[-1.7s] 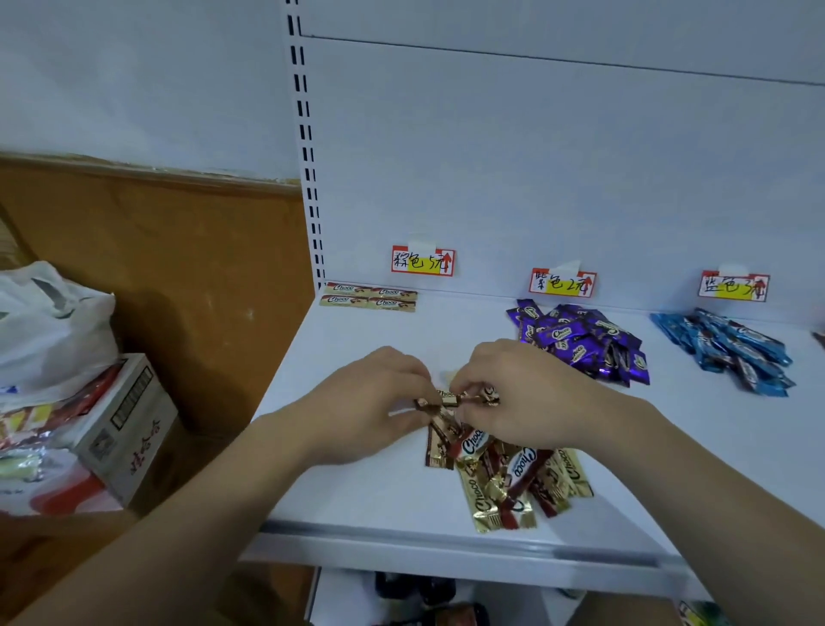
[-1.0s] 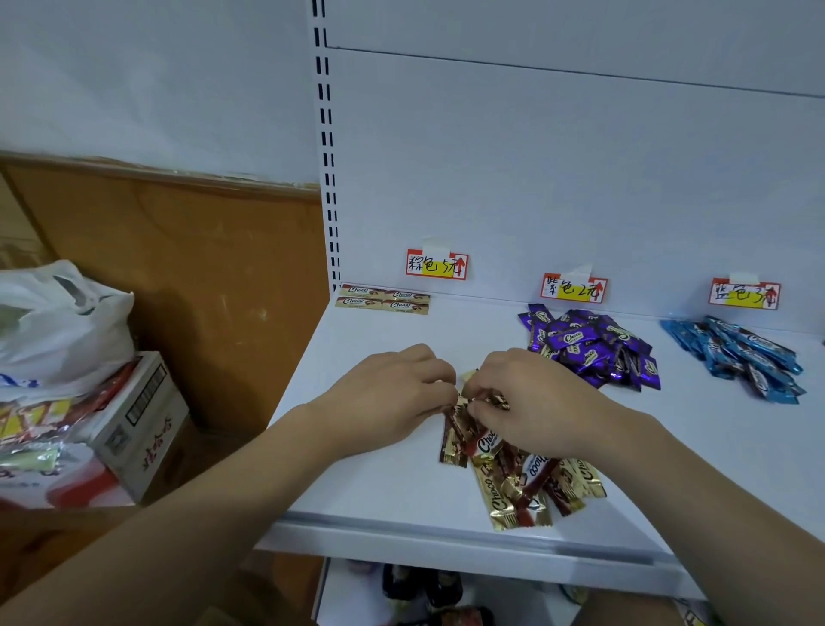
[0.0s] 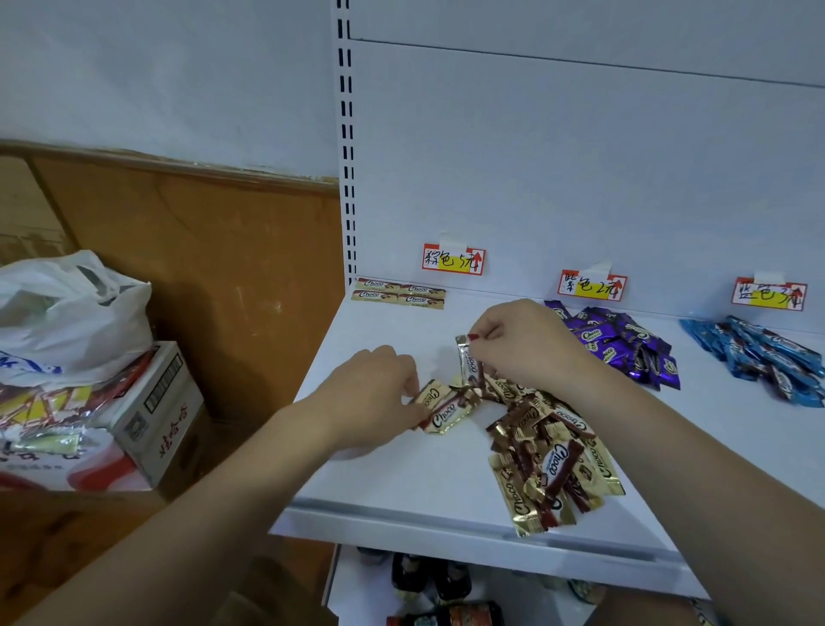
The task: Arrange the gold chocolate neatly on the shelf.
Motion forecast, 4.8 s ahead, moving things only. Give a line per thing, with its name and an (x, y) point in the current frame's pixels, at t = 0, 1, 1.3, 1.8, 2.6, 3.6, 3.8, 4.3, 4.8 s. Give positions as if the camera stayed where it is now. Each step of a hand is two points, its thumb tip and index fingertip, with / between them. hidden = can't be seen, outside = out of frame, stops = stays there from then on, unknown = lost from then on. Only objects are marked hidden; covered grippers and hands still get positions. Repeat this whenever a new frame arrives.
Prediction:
gold Choco bar: (431, 395) (393, 367) (388, 357) (393, 358) (374, 312) (370, 304) stops
gold Choco bar: (468, 360) (442, 360) (427, 355) (422, 346) (414, 314) stops
gold Choco bar: (450, 412) (450, 412) (450, 412) (450, 412) (450, 412) (450, 412) (440, 400) (413, 380) (406, 372)
gold Choco bar: hidden (481, 383) (481, 383) (481, 383) (481, 383) (481, 383) (481, 383) (476, 367) (455, 359)
left hand: (430, 407)/(415, 393) (373, 366)/(376, 366) (373, 354)/(368, 358) (389, 374)/(397, 361) (377, 330)/(373, 313) (408, 338)/(405, 326) (463, 399)/(444, 393) (406, 382)/(410, 358) (383, 375)/(377, 383)
right hand: (472, 348)/(472, 354) (463, 332)/(449, 329) (434, 359)/(437, 371) (451, 353)/(430, 354) (406, 337)/(419, 326) (431, 339)/(444, 327) (485, 343)/(475, 338) (473, 377)/(485, 384) (461, 359)/(461, 357)

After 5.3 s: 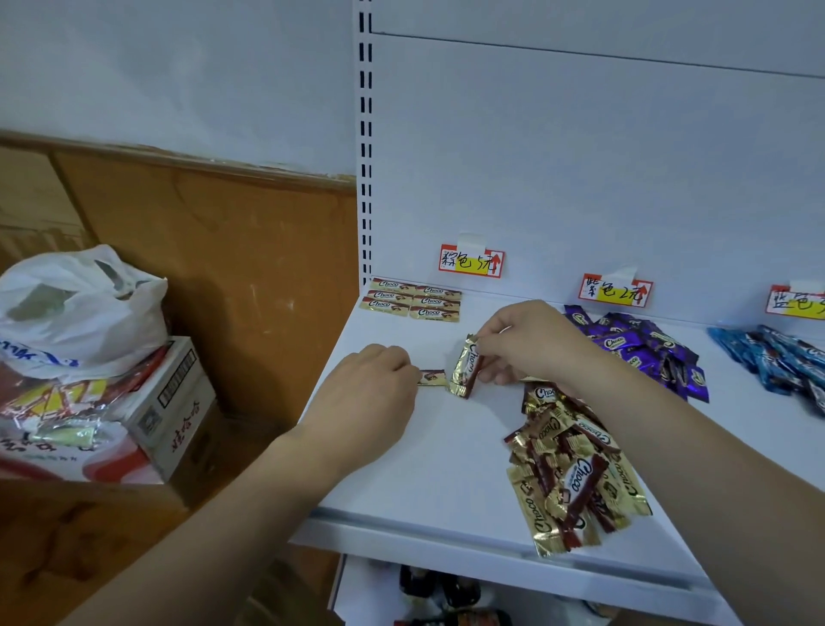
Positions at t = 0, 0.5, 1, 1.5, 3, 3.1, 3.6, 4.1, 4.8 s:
gold Choco bar: (428, 377) (414, 366) (397, 344) (387, 323) stops
gold Choco bar: (465, 365) (455, 364) (442, 354) (430, 327) stops
gold Choco bar: hidden hidden hidden (532, 377) (532, 375) (534, 375) (484, 375) (414, 381) (404, 366)
gold Choco bar: hidden hidden hidden hidden (538, 394) (547, 390) (539, 379) (467, 371) (455, 372)
left hand: (406, 384)/(409, 383) (400, 376)/(398, 375) (400, 366)/(396, 346) (397, 350)/(387, 333) (516, 380)/(508, 369) (518, 375)/(509, 371) (464, 359)/(475, 363) (404, 367)/(415, 367) (399, 374)/(406, 350)
right hand: (481, 350)/(478, 353) (450, 362)/(457, 372) (446, 374)/(452, 370) (416, 349)/(434, 344) (580, 396)/(586, 402) (572, 400)/(582, 411) (559, 380)/(566, 396) (471, 368)/(474, 375) (478, 385)/(468, 375)

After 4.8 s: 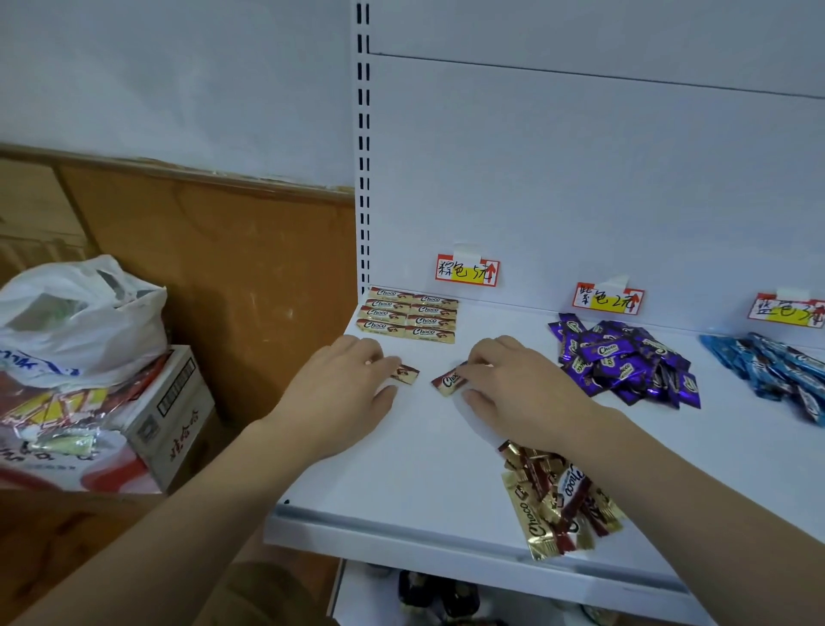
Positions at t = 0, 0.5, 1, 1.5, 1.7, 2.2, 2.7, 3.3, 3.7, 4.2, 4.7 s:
gold Choco bar: (401, 373) (384, 349) (385, 344) (385, 345) (384, 344) (377, 342) stops
gold Choco bar: (451, 379) (428, 355) (426, 349) stops
gold Choco bar: hidden hidden hidden hidden hidden (516, 482) (513, 489) (456, 463) (409, 409) (399, 392) (383, 371)
gold Choco bar: hidden hidden hidden hidden hidden (570, 479) (567, 459) (498, 393) (456, 415) (436, 393) (424, 372)
left hand: (396, 381)/(403, 357) (394, 372)/(389, 352) (393, 371)/(389, 349) (393, 370)/(389, 343) (394, 370)/(389, 337) (558, 496)/(539, 440) (547, 533)/(537, 457) (475, 475)/(474, 461) (394, 377)/(390, 375) (402, 406)/(398, 385) (390, 393)/(385, 364)
right hand: (474, 391)/(464, 383) (419, 373)/(435, 366) (416, 371)/(434, 361) (415, 372)/(429, 351) (417, 372)/(436, 353) (565, 425)/(548, 409) (565, 470)/(577, 465) (504, 393)/(514, 371) (451, 392)/(433, 376) (463, 404)/(435, 394) (415, 397)/(432, 399)

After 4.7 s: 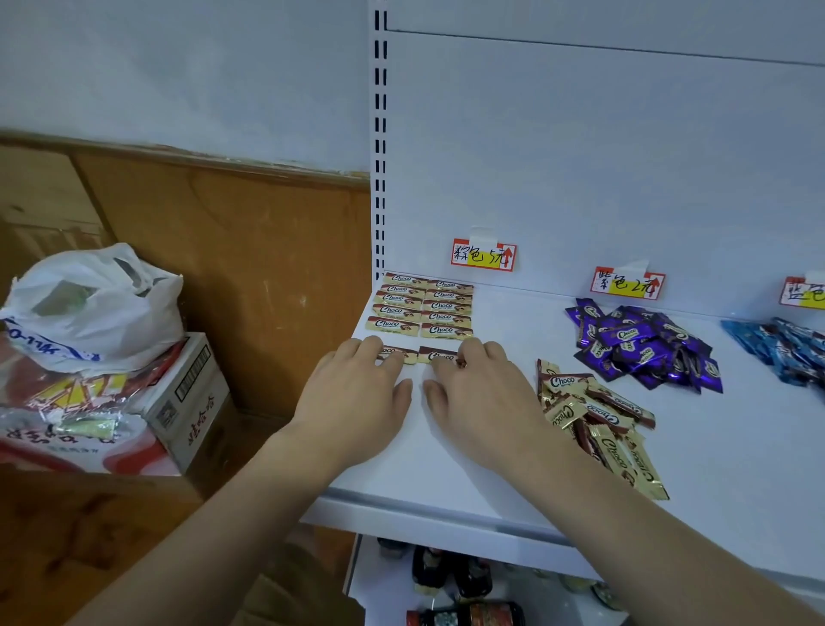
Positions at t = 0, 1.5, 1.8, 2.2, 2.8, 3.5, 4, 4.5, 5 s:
gold Choco bar: (400, 355) (390, 341) stops
gold Choco bar: hidden (559, 417) (569, 413) (542, 392) (455, 401) (428, 396) (397, 368) (393, 358) (394, 358)
gold Choco bar: (584, 493) (584, 493) (584, 493) (559, 449) (528, 426) (476, 403) (452, 380) (439, 365) (441, 363)
left hand: (407, 376)/(402, 348) (537, 416)/(520, 407) (561, 408)/(529, 410) (514, 392)/(512, 394) (449, 403)/(451, 389) (422, 397)/(425, 374) (406, 390)/(400, 363) (407, 384)/(400, 352) (407, 381)/(400, 346)
right hand: (433, 380)/(448, 383) (605, 395)/(590, 386) (580, 455)/(591, 437) (552, 468)/(569, 463) (532, 434)/(525, 425) (486, 397)/(474, 384) (439, 402)/(452, 391) (423, 392)/(442, 384) (427, 391)/(447, 377)

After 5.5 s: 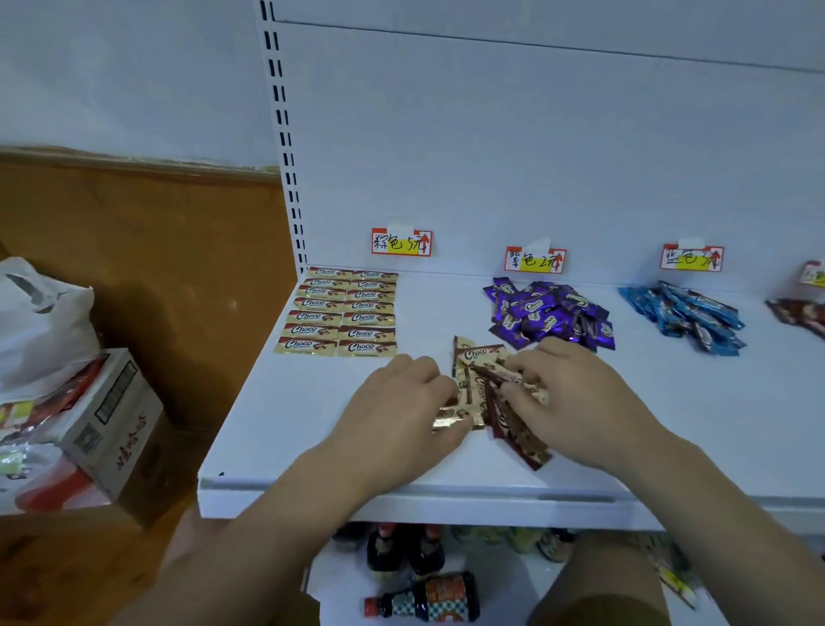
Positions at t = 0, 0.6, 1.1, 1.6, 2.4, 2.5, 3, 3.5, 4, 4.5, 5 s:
gold Choco bar: (452, 417) (415, 393) (352, 392) (324, 384) (310, 364) (310, 365) (309, 365) (301, 363) stops
gold Choco bar: (503, 374) (498, 374) (398, 403) (384, 388) (357, 365) stops
gold Choco bar: hidden hidden hidden hidden hidden hidden hidden (462, 405) (478, 385) (453, 381) (377, 416)
gold Choco bar: hidden hidden hidden hidden hidden hidden hidden (512, 394) (519, 412) (526, 372) (453, 381)
left hand: (467, 416)/(453, 391) (402, 380)/(417, 378) (325, 378)/(342, 365) (326, 397)/(327, 387) (324, 390)/(320, 357) (324, 390)/(320, 358) (330, 391)/(324, 353) (480, 414)/(462, 388) (494, 382)/(457, 378) (442, 382)/(445, 381) (342, 442)/(362, 421)
right hand: (503, 389)/(508, 372) (504, 383)/(486, 354) (442, 384)/(428, 372) (389, 410)/(399, 408) (352, 392)/(367, 383) (352, 393)/(365, 383) (362, 392)/(376, 374) (500, 405)/(509, 379) (498, 425)/(507, 397) (538, 384)/(534, 385) (467, 386)/(457, 372)

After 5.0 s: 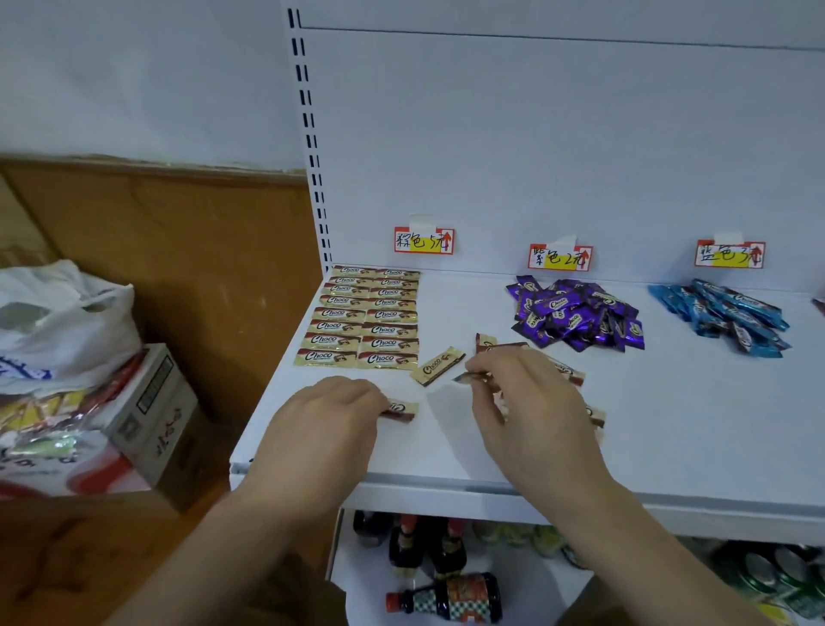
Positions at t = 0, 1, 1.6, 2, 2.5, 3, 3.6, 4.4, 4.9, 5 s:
gold Choco bar: (398, 410) (349, 411) (329, 394) (324, 379) (327, 376) (317, 376) stops
gold Choco bar: (473, 377) (393, 404) (382, 391) (379, 379) (383, 377) (391, 379) stops
gold Choco bar: (438, 365) (438, 365) (438, 365) (438, 365) (438, 365) (451, 356) (472, 389) (418, 416) (348, 413) (330, 411)
gold Choco bar: hidden (535, 365) (535, 365) (535, 365) (535, 365) (534, 367) (555, 371) (473, 419) (411, 421) (398, 421)
left hand: (364, 435)/(383, 415) (333, 420)/(353, 404) (346, 425)/(334, 408) (349, 411)/(338, 375) (346, 412)/(330, 375) (438, 365)/(431, 362) (449, 370)/(469, 360) (379, 442)/(407, 412) (361, 453)/(350, 428) (346, 445)/(337, 419)
right hand: (487, 383)/(477, 368) (410, 417)/(408, 413) (373, 423)/(391, 407) (364, 421)/(386, 397) (367, 419)/(388, 385) (539, 390)/(549, 368) (555, 367)/(547, 355) (507, 427)/(486, 411) (430, 438)/(423, 419) (420, 439)/(413, 425)

